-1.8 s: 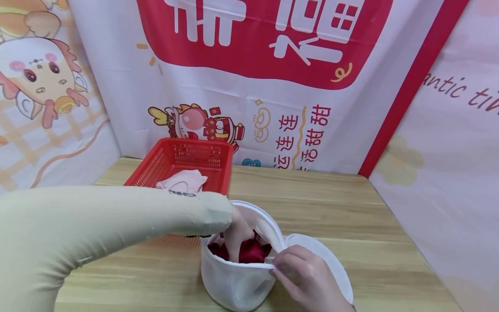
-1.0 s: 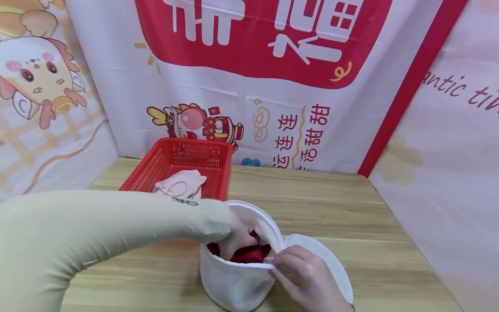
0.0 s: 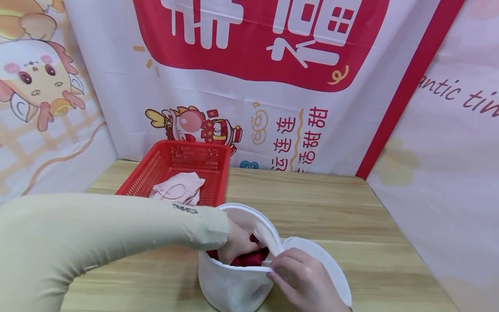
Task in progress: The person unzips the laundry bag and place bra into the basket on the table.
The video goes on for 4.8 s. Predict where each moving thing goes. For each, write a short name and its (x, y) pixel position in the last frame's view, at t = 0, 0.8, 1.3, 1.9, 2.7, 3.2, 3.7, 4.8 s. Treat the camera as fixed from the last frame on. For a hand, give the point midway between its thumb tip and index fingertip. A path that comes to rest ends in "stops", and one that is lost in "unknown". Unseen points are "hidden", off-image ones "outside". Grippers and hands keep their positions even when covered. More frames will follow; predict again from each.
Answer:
dark red bra: (248, 257) (252, 258) (257, 258) (260, 259) (261, 259) (262, 259) (254, 257) (252, 251)
left hand: (240, 260) (241, 258) (245, 264) (237, 270) unknown

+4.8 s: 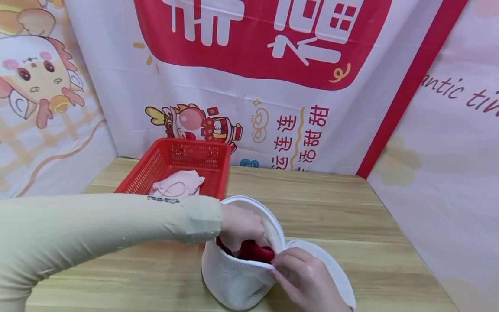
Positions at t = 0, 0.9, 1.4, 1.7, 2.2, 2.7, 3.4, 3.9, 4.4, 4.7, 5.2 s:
dark red bra: (251, 250) (250, 247) (253, 239) (255, 231) (255, 225) (257, 216) (260, 205) (259, 188) (254, 174) (250, 169) (241, 155)
left hand: (246, 253) (243, 248) (246, 239) (248, 232) (249, 226) (251, 218) (252, 208) (251, 192) (247, 179) (244, 175) (234, 162)

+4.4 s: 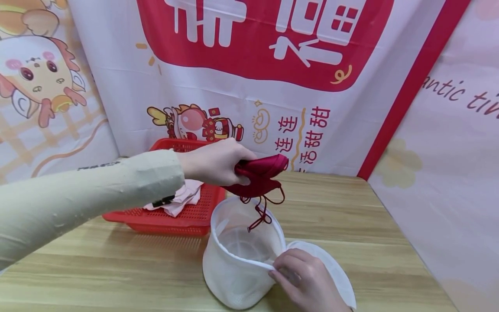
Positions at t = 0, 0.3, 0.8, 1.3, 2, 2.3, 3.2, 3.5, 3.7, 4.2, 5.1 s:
dark red bra: (256, 175) (252, 170) (243, 156) (228, 145) (205, 132) (195, 133) (187, 147) (190, 152) (191, 156) (196, 163) (209, 177)
left hand: (249, 180) (246, 175) (236, 163) (223, 151) (199, 137) (188, 136) (178, 150) (181, 153) (182, 157) (187, 164) (202, 176)

